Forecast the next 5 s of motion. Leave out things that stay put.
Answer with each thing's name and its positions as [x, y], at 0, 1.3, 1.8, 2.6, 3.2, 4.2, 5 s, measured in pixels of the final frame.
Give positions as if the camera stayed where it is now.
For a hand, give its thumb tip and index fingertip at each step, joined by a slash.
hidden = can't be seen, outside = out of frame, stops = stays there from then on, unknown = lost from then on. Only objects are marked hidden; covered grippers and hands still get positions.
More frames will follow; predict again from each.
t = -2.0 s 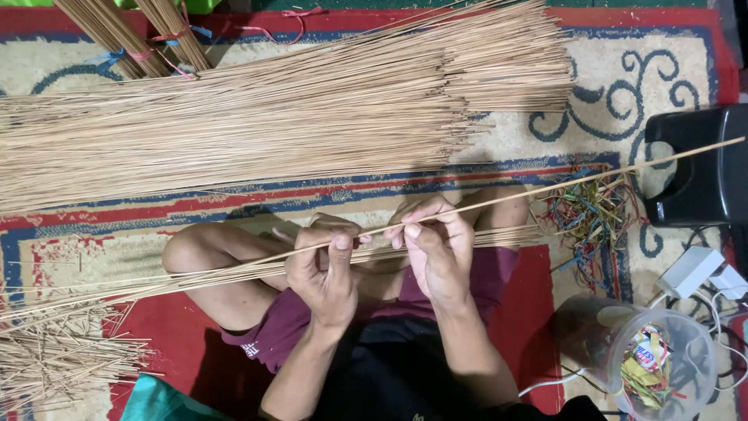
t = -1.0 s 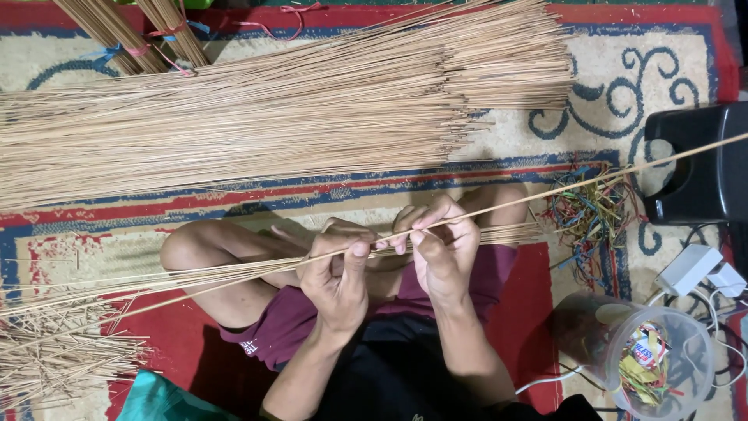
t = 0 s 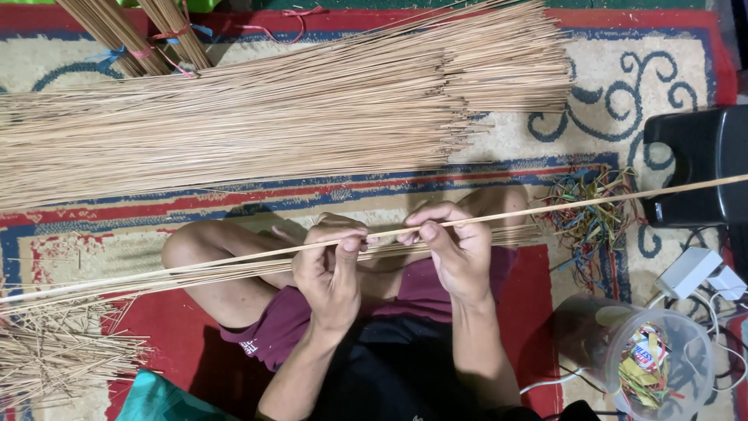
long thin bamboo stick: [368, 235] [370, 239] [370, 236] [369, 235] [364, 249] [356, 247] [351, 244]
left hand: [352, 230]/[365, 234] [350, 241]/[365, 237] [349, 236]/[362, 237] [336, 233]/[351, 235] [351, 246]/[366, 246] [343, 245]/[354, 247] [343, 240]/[352, 240]
right hand: [424, 224]/[409, 216] [422, 244]/[405, 233] [415, 227]/[400, 228] [421, 232]/[406, 220] [434, 237]/[423, 236] [400, 270]/[393, 225] [422, 240]/[413, 240]

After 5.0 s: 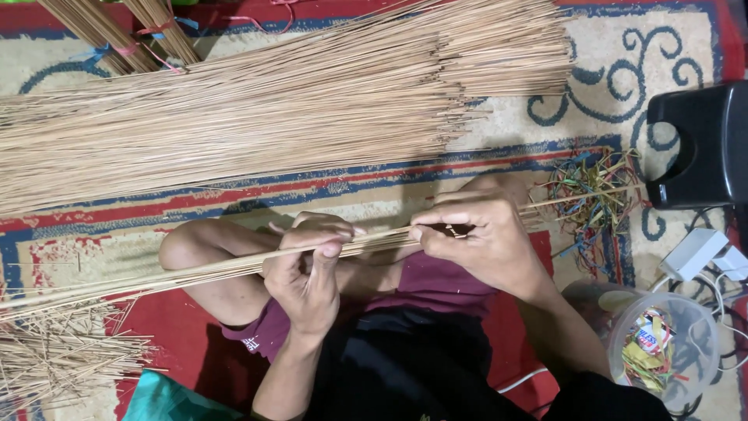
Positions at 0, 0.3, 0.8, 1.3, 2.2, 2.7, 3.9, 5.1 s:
long thin bamboo stick: [345, 241] [345, 241] [345, 238] [346, 238] [346, 239] [348, 245] [349, 249] [358, 234]
left hand: [336, 237]/[347, 237] [342, 236]/[352, 236] [336, 234]/[346, 234] [339, 234]/[347, 236] [342, 238]/[350, 238] [357, 241]/[364, 241] [363, 244]/[372, 241] [332, 241]/[345, 236]
right hand: [417, 234]/[409, 235] [418, 231]/[418, 241] [420, 229]/[402, 223] [421, 227]/[404, 226] [414, 237]/[410, 228] [416, 228]/[408, 233] [419, 227]/[412, 234] [397, 232]/[391, 238]

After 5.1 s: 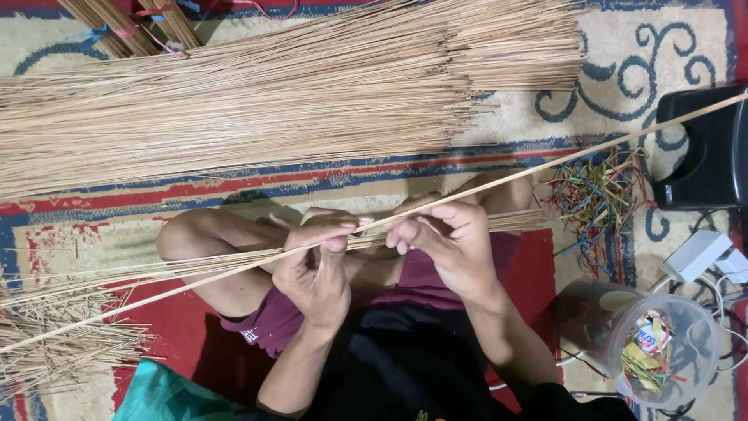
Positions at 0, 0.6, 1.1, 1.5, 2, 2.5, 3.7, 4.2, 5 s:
long thin bamboo stick: [362, 228] [359, 231] [357, 235] [360, 233] [360, 231] [360, 233] [362, 237] [359, 236] [359, 248]
left hand: [336, 236]/[349, 230] [337, 238]/[349, 232] [339, 236]/[348, 234] [345, 240]/[356, 234] [346, 236]/[360, 233] [346, 236]/[360, 230] [343, 246]/[357, 239] [335, 242]/[348, 236] [366, 248]/[373, 245]
right hand: [402, 227]/[395, 233] [378, 251]/[381, 197] [392, 233]/[375, 250] [410, 222]/[387, 233] [408, 216]/[387, 229] [395, 227]/[387, 236] [415, 219]/[398, 219] [401, 236]/[397, 210] [421, 220]/[453, 188]

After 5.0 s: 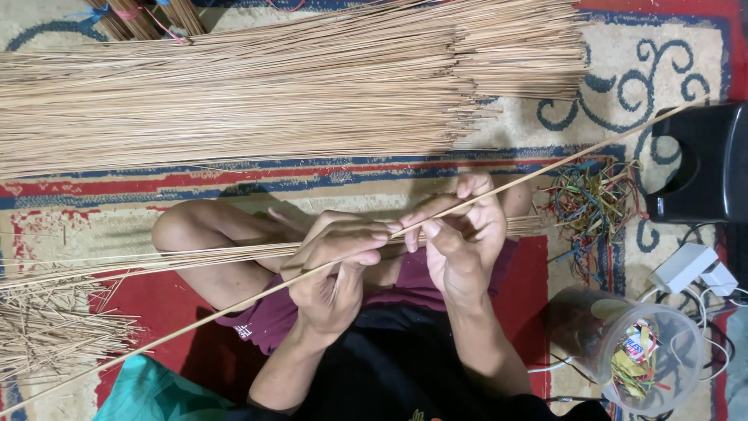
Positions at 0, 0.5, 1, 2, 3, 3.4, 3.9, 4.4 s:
long thin bamboo stick: [368, 246] [373, 241] [373, 234] [369, 225] [362, 211] [364, 219] [363, 221] [368, 212]
left hand: [378, 246]/[383, 243] [380, 243]/[386, 238] [370, 237]/[378, 232] [353, 233]/[364, 226] [315, 219]/[328, 218] [332, 220]/[346, 221] [341, 226]/[353, 224] [306, 212]/[325, 213]
right hand: [429, 221]/[462, 190] [393, 247]/[448, 191] [413, 214]/[402, 224] [405, 215]/[388, 226] [399, 223]/[393, 178] [420, 206]/[391, 224] [457, 187]/[436, 223] [434, 217]/[410, 237]

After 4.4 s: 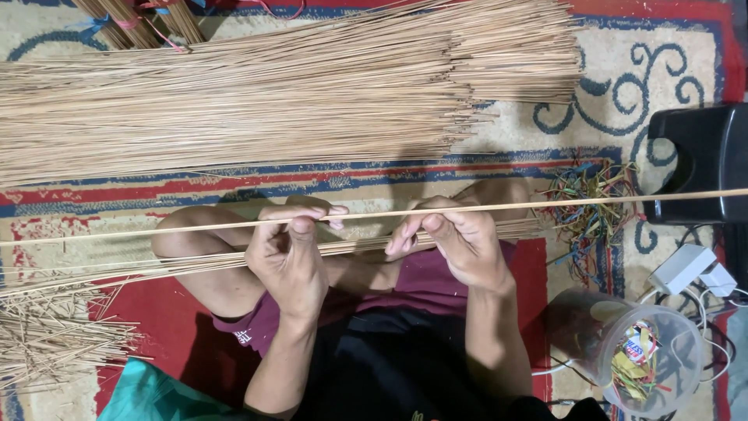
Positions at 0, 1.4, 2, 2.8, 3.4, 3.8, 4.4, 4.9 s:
long thin bamboo stick: [362, 215] [356, 224] [360, 199] [354, 228] [364, 224] [367, 223] [370, 237] [368, 239]
left hand: [301, 216]/[321, 217] [317, 240]/[331, 238] [247, 224]/[266, 218] [318, 239]/[337, 242] [334, 232]/[351, 237] [323, 230]/[343, 231] [343, 244]/[364, 244] [342, 243]/[364, 246]
right hand: [428, 219]/[404, 239] [449, 196]/[443, 213] [458, 179]/[456, 185] [438, 178]/[424, 193] [415, 204]/[408, 207] [435, 217]/[423, 212] [430, 226]/[443, 220] [451, 210]/[426, 209]

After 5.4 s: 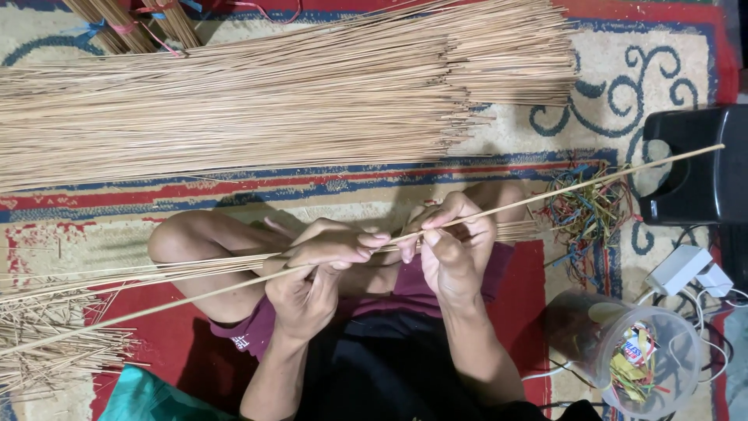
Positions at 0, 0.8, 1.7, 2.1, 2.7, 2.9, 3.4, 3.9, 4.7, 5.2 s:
long thin bamboo stick: [368, 247] [368, 246] [366, 234] [369, 231] [369, 223] [373, 233] [370, 230] [377, 236] [369, 236] [367, 236]
left hand: [348, 255]/[365, 257] [342, 257]/[366, 263] [322, 238]/[342, 241] [348, 238]/[368, 243] [332, 229]/[352, 233] [343, 244]/[366, 248] [317, 245]/[340, 252] [345, 250]/[367, 255] [351, 234]/[369, 239] [345, 240]/[364, 242]
right hand: [428, 230]/[430, 229] [423, 219]/[404, 222] [405, 225]/[396, 224] [402, 213]/[395, 217] [417, 234]/[399, 190] [422, 203]/[413, 215] [403, 224]/[393, 235] [432, 215]/[417, 214] [412, 221]/[405, 222] [402, 225]/[386, 243]

